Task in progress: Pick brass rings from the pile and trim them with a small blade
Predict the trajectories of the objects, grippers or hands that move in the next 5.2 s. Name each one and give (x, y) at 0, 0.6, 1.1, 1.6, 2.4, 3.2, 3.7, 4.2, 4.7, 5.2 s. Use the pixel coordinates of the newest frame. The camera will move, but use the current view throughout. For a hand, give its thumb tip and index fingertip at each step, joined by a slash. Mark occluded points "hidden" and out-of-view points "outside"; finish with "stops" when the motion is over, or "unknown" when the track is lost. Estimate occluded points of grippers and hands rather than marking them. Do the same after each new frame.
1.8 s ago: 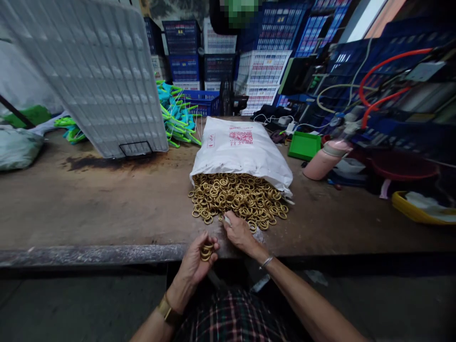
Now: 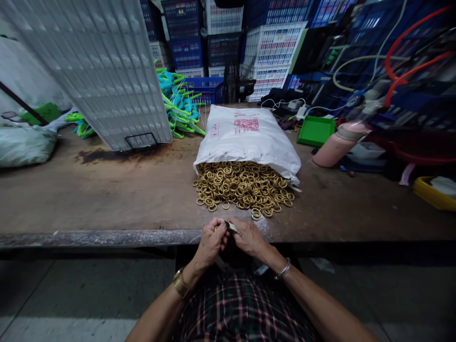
small white-handled blade: (232, 227) (226, 211) (236, 217) (233, 215) (243, 216) (240, 216) (236, 221) (230, 224) (259, 213) (257, 213)
brass ring: (226, 205) (227, 211) (228, 217) (229, 220) (231, 222) (229, 221) (227, 219) (223, 222) hidden hidden
left hand: (228, 222)/(226, 228) (217, 221)/(221, 229) (214, 222)/(217, 222) (216, 219)/(214, 226) (232, 219)/(230, 226) (229, 220)/(229, 228) (223, 219)/(225, 226) (226, 223)/(225, 231) (225, 222)/(226, 229) (227, 226)/(229, 229)
right hand: (235, 232)/(230, 231) (230, 214)/(227, 208) (235, 219)/(234, 216) (236, 218)/(237, 216) (235, 215)/(237, 223) (232, 219)/(234, 227) (232, 221)/(231, 228) (233, 228)/(227, 229) (257, 214)/(258, 213) (258, 214)/(258, 212)

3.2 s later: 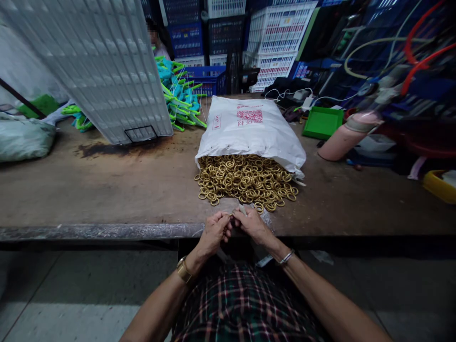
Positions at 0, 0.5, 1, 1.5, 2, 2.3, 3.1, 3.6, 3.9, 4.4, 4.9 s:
small white-handled blade: (242, 210) (239, 216) (233, 218) (262, 208) (259, 207) (260, 207) (258, 222) (251, 214) (253, 216) (247, 223) (243, 224)
left hand: (232, 215)/(232, 222) (226, 213)/(227, 220) (228, 218)/(228, 225) (228, 216)/(229, 224) (229, 220)/(231, 223) (230, 218)/(228, 224) (247, 219)/(244, 218) (242, 219)/(241, 223) (245, 219)/(245, 226) (243, 216)/(242, 223) (242, 220)/(240, 228)
right hand: (234, 213)/(237, 221) (234, 215)/(234, 222) (235, 222)/(229, 223) (260, 208)/(261, 207) (261, 208)/(261, 207) (260, 208)/(263, 204) (254, 221)/(252, 220) (244, 214)/(246, 223) (245, 214)/(247, 221) (248, 224)/(242, 223) (251, 229)/(244, 224)

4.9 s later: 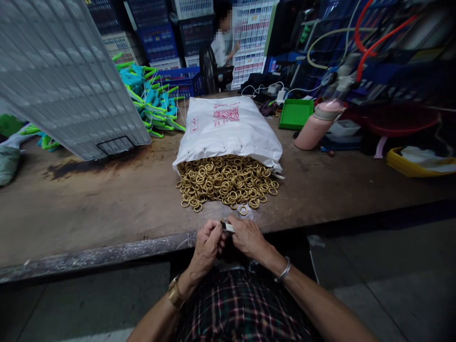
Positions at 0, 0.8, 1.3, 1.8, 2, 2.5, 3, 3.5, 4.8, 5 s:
small white-handled blade: (228, 227) (244, 210) (228, 221) (231, 217) (231, 214) (230, 216) (225, 226) (230, 218) (231, 223) (229, 225)
handful of brass rings: hidden (213, 244) hidden hidden hidden (211, 247) (209, 247) (206, 239) (205, 230) (205, 229)
brass ring: hidden (239, 213) (230, 217) (220, 221) (220, 221) (219, 223) (216, 226) (219, 229) hidden hidden
left hand: (222, 225)/(223, 234) (220, 224)/(221, 222) (220, 216)/(221, 223) (222, 219)/(223, 227) (222, 219)/(224, 228) (216, 222)/(220, 229) (213, 223)/(214, 229) (219, 231)/(219, 238) (216, 219)/(219, 221) (217, 221)/(218, 227)
right hand: (236, 231)/(229, 227) (246, 211)/(245, 209) (225, 221)/(224, 221) (222, 214)/(221, 220) (222, 215)/(224, 221) (220, 216)/(223, 227) (225, 228)/(220, 231) (236, 225)/(229, 221) (228, 225)/(223, 222) (223, 226)/(222, 222)

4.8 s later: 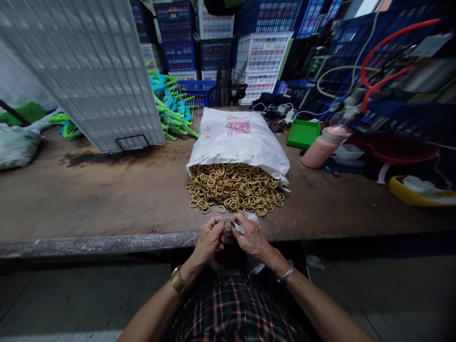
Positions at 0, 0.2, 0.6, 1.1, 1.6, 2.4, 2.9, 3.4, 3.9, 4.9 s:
small white-handled blade: (238, 227) (237, 228) (239, 220) (235, 220) (228, 228) (241, 218) (232, 218) (237, 223) (240, 225) (240, 227)
brass ring: (229, 224) (228, 227) (227, 224) (224, 225) (222, 226) (229, 260) hidden hidden hidden hidden
left hand: (226, 220)/(227, 224) (226, 223)/(226, 229) (227, 224)/(227, 230) (224, 224)/(224, 231) (222, 224)/(223, 231) (232, 259)/(227, 265) (231, 242)/(232, 244) (231, 269)/(231, 270) stops
right hand: (235, 228)/(231, 225) (231, 228)/(230, 225) (230, 219)/(229, 227) (227, 220)/(227, 226) (232, 234)/(224, 229) (240, 221)/(238, 219) (234, 222)/(232, 218) (238, 225)/(236, 219) (241, 226)/(238, 221) (239, 226)/(239, 223)

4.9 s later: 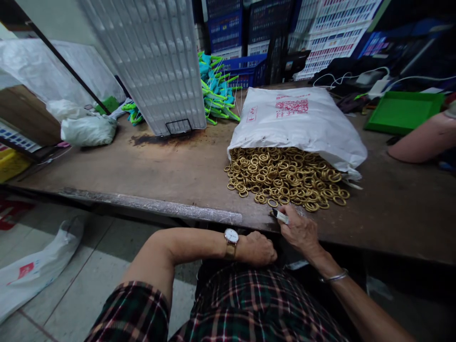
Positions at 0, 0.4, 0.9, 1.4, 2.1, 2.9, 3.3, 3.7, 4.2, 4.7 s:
small white-handled blade: (281, 217) (280, 217) (280, 218) (292, 217) (280, 215) (269, 221) (270, 213) (272, 206) (286, 204) (283, 206)
brass ring: hidden hidden hidden (277, 214) (267, 215) (265, 216) (271, 220) hidden hidden hidden
left hand: (268, 257)/(266, 258) (268, 257)/(266, 259) (268, 257)/(266, 259) (282, 235)/(283, 241) (268, 213)/(267, 220) (266, 212)/(265, 220) (271, 220)/(268, 230) (261, 212)/(261, 217) (261, 203)/(259, 207) (270, 208)/(268, 213)
right hand: (280, 216)/(280, 213) (281, 217)/(280, 213) (282, 218)/(280, 214) (283, 213)/(282, 213) (270, 211)/(268, 216) (271, 223)/(266, 223) (274, 220)/(269, 215) (276, 209)/(274, 202) (278, 203)/(278, 209) (271, 204)/(274, 214)

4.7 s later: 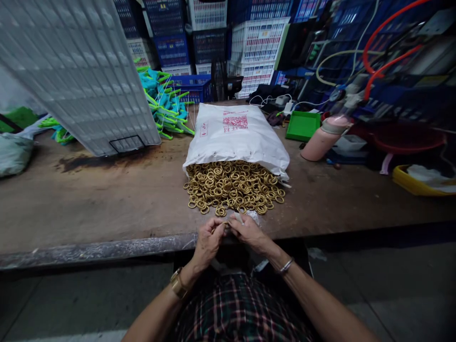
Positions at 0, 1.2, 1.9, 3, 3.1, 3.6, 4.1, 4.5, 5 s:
small white-handled blade: (239, 218) (227, 227) (225, 214) (238, 205) (238, 204) (237, 204) (233, 210) stops
brass ring: (227, 223) (222, 226) (208, 249) hidden hidden hidden hidden hidden hidden
left hand: (227, 224)/(227, 228) (222, 223)/(221, 230) (214, 229)/(217, 236) (218, 212)/(219, 206) (220, 213)/(223, 205) (223, 214)/(223, 213) (223, 211)/(221, 221) stops
right hand: (228, 219)/(233, 227) (231, 231)/(226, 230) (225, 217)/(224, 212) (229, 208)/(233, 214) (228, 208)/(233, 213) (230, 205)/(234, 212) (225, 209)/(223, 214) (225, 208)/(223, 215) (228, 207)/(228, 215)

